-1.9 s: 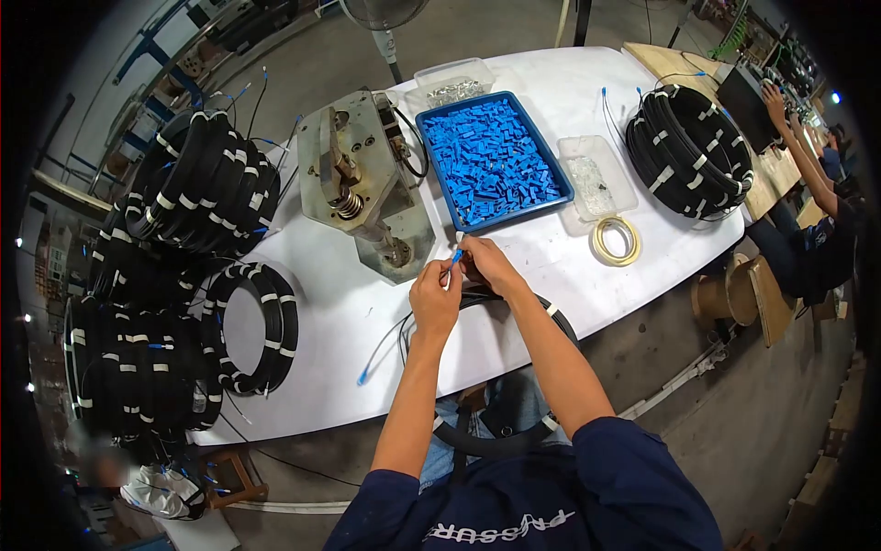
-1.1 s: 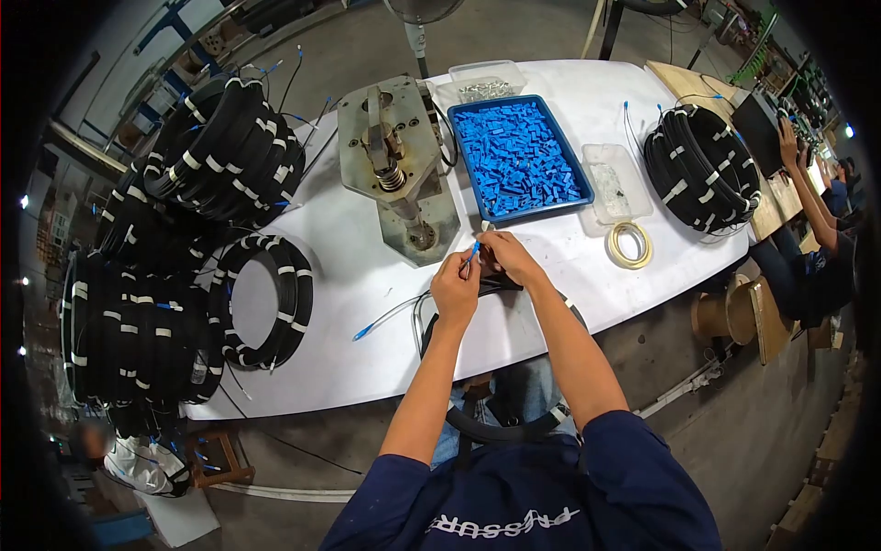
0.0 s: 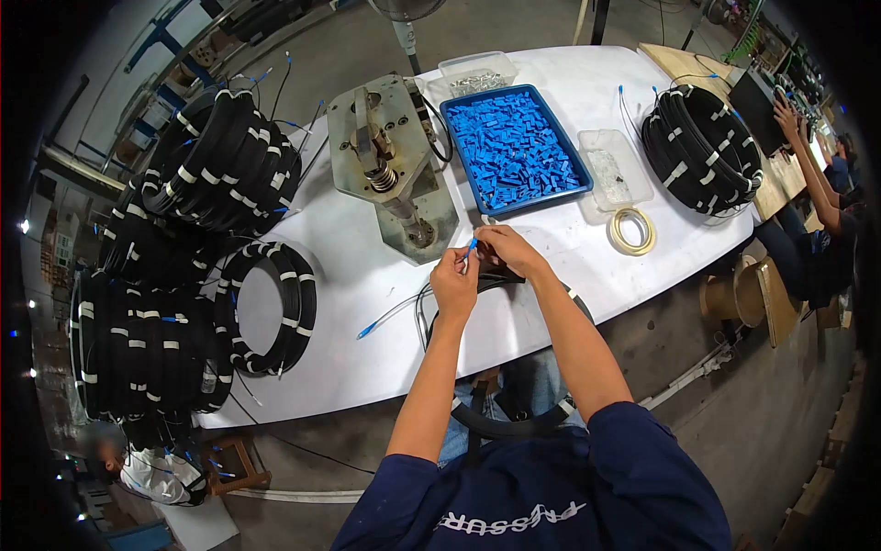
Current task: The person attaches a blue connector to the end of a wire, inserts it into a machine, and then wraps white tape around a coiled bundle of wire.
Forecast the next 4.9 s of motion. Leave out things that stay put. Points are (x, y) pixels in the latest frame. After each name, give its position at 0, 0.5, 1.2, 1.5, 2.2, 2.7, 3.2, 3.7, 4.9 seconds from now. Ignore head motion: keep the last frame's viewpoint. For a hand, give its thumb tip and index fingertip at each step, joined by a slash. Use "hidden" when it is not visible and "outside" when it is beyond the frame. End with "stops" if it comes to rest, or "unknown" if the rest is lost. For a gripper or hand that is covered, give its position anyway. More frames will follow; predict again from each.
blue cable connector: (474, 244) (475, 244) (478, 240) (481, 238) (479, 229) (500, 227) (561, 216) (600, 200) (592, 199)
left hand: (473, 250)/(467, 250) (474, 252)/(470, 251) (479, 249)/(476, 250) (482, 243)/(478, 251) (475, 243)/(473, 241) (499, 241)/(498, 235) (551, 231)/(552, 222) (594, 210)/(596, 193) (591, 204)/(588, 196)
right hand: (475, 233)/(480, 247) (478, 233)/(483, 248) (480, 231)/(481, 244) (480, 231)/(482, 244) (484, 225)/(477, 224) (503, 223)/(499, 224) (564, 214)/(559, 208) (611, 199)/(609, 194) (610, 182)/(610, 181)

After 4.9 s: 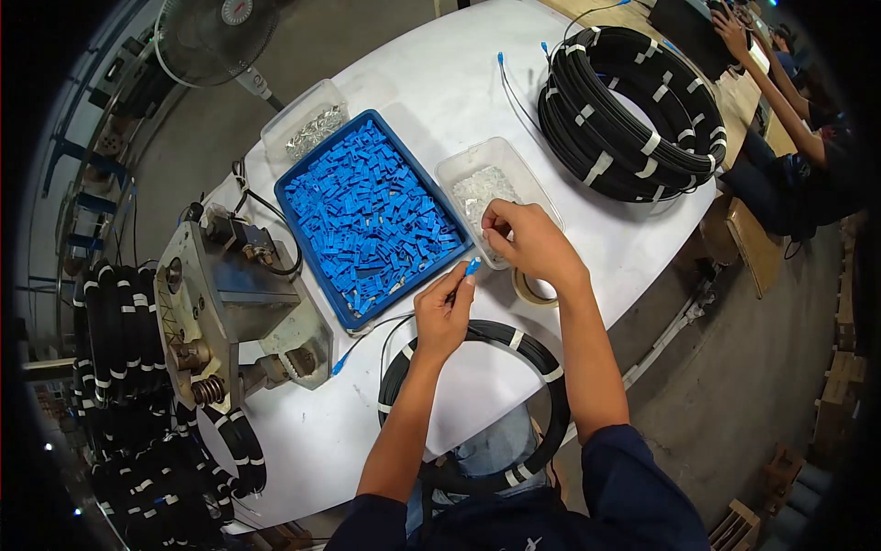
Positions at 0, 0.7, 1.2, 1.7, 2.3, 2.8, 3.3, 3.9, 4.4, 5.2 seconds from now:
blue cable connector: (472, 267) (472, 268) (469, 269) (468, 267) (466, 266) (445, 264) (446, 265) (450, 265) (445, 264) (425, 261)
left hand: (470, 279)/(468, 262) (469, 281)/(466, 261) (468, 281)/(466, 260) (468, 278)/(465, 259) (465, 278)/(460, 257) (448, 279)/(443, 258) (445, 278)/(442, 258) (449, 279)/(448, 259) (446, 281)/(444, 260) (427, 276)/(444, 271)
right hand: (491, 237)/(492, 233) (484, 254)/(486, 240) (485, 255)/(484, 240) (508, 245)/(499, 235) (509, 245)/(500, 234) (462, 248)/(456, 248) (458, 253)/(447, 224) (459, 251)/(451, 232) (453, 250)/(446, 235) (430, 267)/(424, 240)

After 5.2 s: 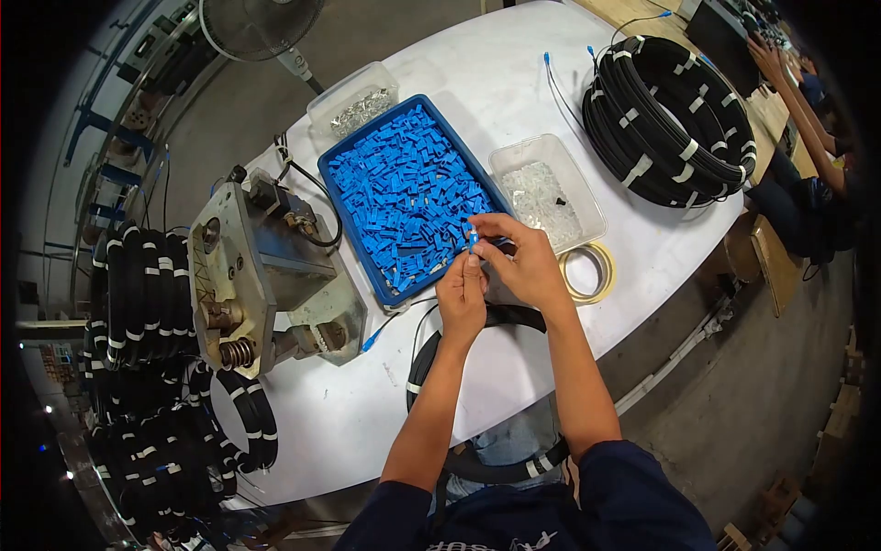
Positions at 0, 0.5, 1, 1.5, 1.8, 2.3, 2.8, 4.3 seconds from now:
black cable coil: (496, 394) (496, 394) (496, 394) (496, 394) (496, 394) (496, 394) (496, 394) (446, 424)
blue cable connector: (474, 241) (473, 240) (460, 239) (467, 240) (467, 241) (466, 243) (456, 262) (369, 354)
left hand: (474, 256)/(489, 253) (473, 256)/(489, 260) (463, 253)/(482, 260) (464, 252)/(481, 278) (466, 254)/(482, 278) (467, 254)/(483, 276) (458, 277)/(475, 284) (375, 446)/(330, 432)
right hand: (479, 247)/(475, 221) (479, 247)/(474, 222) (469, 245)/(467, 218) (473, 247)/(465, 224) (472, 247)/(465, 226) (472, 247)/(464, 230) (463, 267)/(456, 245) (391, 395)/(381, 377)

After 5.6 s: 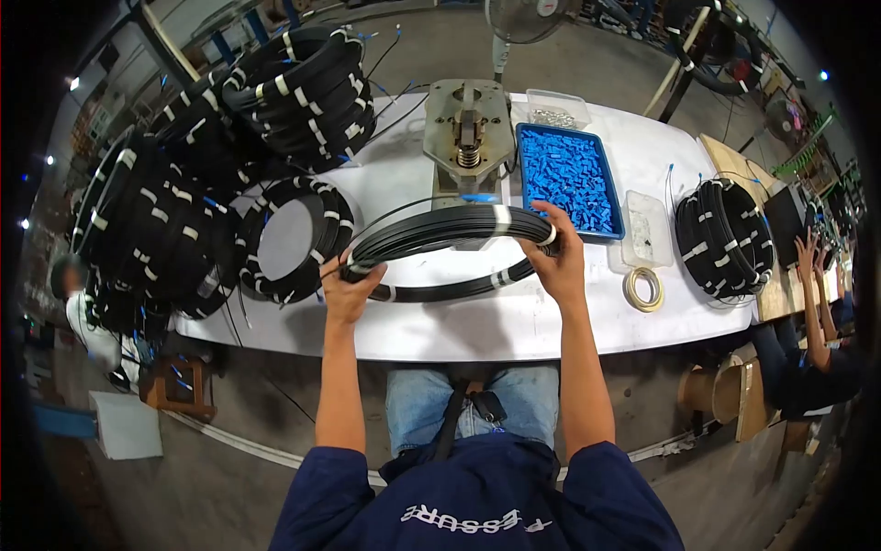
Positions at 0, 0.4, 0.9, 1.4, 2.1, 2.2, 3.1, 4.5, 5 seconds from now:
black cable coil: (450, 253) (454, 255) (477, 251) (456, 254) (460, 333) (460, 336) (467, 328) stops
left hand: (383, 266)/(373, 258) (377, 267)/(370, 260) (420, 294)/(397, 234) (405, 235)/(392, 237) (411, 286)/(402, 263) (424, 280)/(417, 259) (439, 266)/(437, 249) (447, 265)/(443, 248) (567, 268)/(573, 256)
right hand: (522, 236)/(539, 204) (531, 236)/(539, 233) (527, 226)/(537, 213) (528, 238)/(538, 226) (510, 291)/(519, 271) (506, 293)/(516, 274) (501, 272)/(505, 254) (503, 273)/(508, 256) (616, 290)/(622, 282)

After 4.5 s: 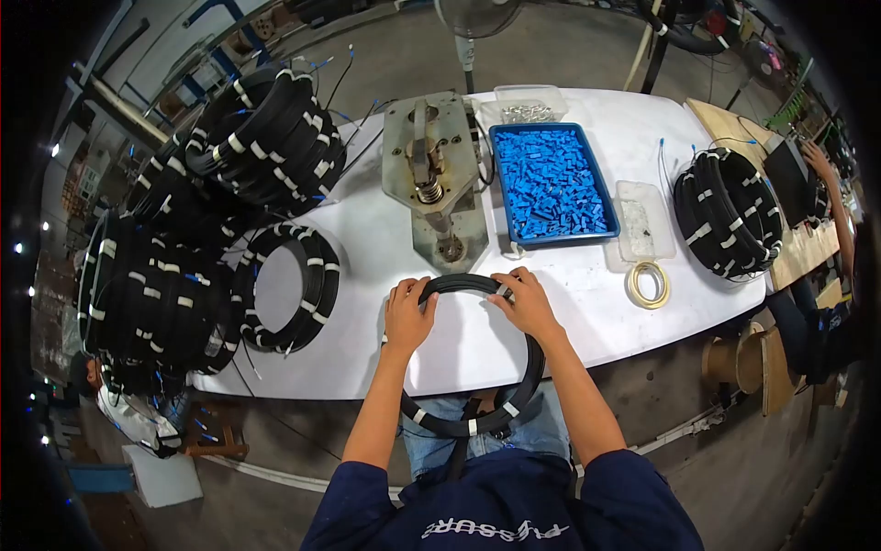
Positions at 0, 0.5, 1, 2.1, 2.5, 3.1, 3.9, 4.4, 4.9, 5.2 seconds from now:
black cable coil: (467, 354) (462, 355) (462, 355) (462, 355) (462, 355) (462, 355) (462, 351) (448, 322) (435, 297) (434, 296)
roll of white masking tape: (648, 284) (648, 284) (647, 286) (552, 287) (465, 327) (457, 327) (485, 313) (459, 318) (445, 308) (443, 300)
left hand: (435, 297)/(428, 280) (560, 282)/(565, 268) (624, 275)/(622, 259) (517, 274)/(517, 272) (431, 332)/(431, 326) (442, 324)/(442, 320) (440, 290)/(433, 273) (395, 294)/(396, 253) (391, 288)/(392, 240) (433, 284)/(397, 240)
right hand: (493, 297)/(497, 278) (616, 296)/(621, 286) (647, 308)/(652, 300) (568, 312)/(567, 301) (484, 350)/(481, 338) (444, 342)/(450, 306) (488, 286)/(480, 287) (456, 299)/(440, 289) (449, 284)/(432, 276) (436, 284)/(449, 265)

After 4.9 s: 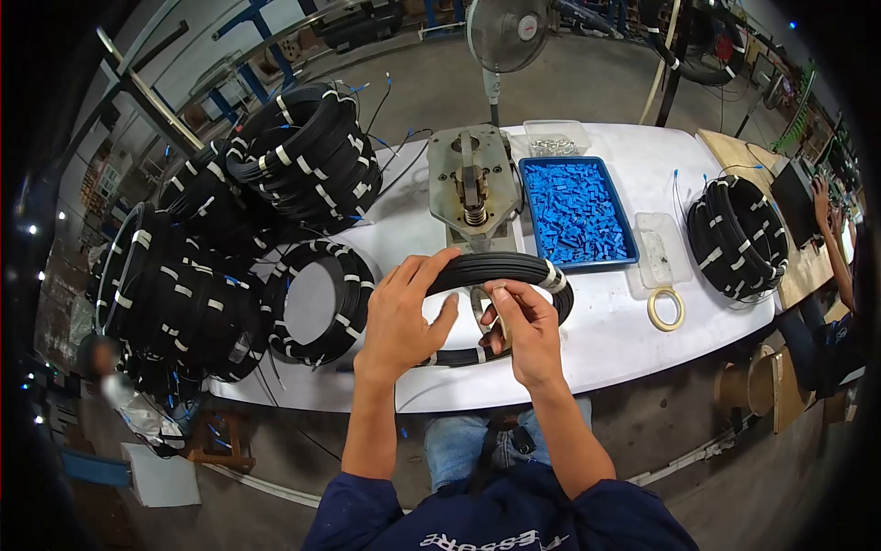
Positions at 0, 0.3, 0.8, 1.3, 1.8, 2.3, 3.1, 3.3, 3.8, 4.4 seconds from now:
black cable coil: (482, 309) (479, 307) (484, 310) (476, 315) (472, 314) (465, 318) (480, 321) (477, 313) (474, 304) (478, 303)
roll of white masking tape: (490, 320) (491, 313) (497, 299) (464, 252) (455, 237) (438, 246) (465, 189) (464, 202) (506, 310) (551, 330)
left hand: (447, 297)/(452, 252) (489, 292)/(454, 254) (494, 270)/(458, 269) (469, 288)/(442, 277) (470, 291)/(447, 258) (465, 301)/(444, 271) (483, 298)/(450, 287) (484, 285)/(453, 279) (472, 261)/(451, 262) (484, 260)/(461, 260)
right hand: (500, 294)/(483, 288) (489, 294)/(500, 277) (492, 287)/(518, 293) (469, 297)/(472, 272) (468, 289)/(483, 255) (497, 309)/(508, 292) (473, 163)/(453, 181) (471, 187)/(444, 197) (512, 354)/(497, 329) (569, 377)/(545, 361)

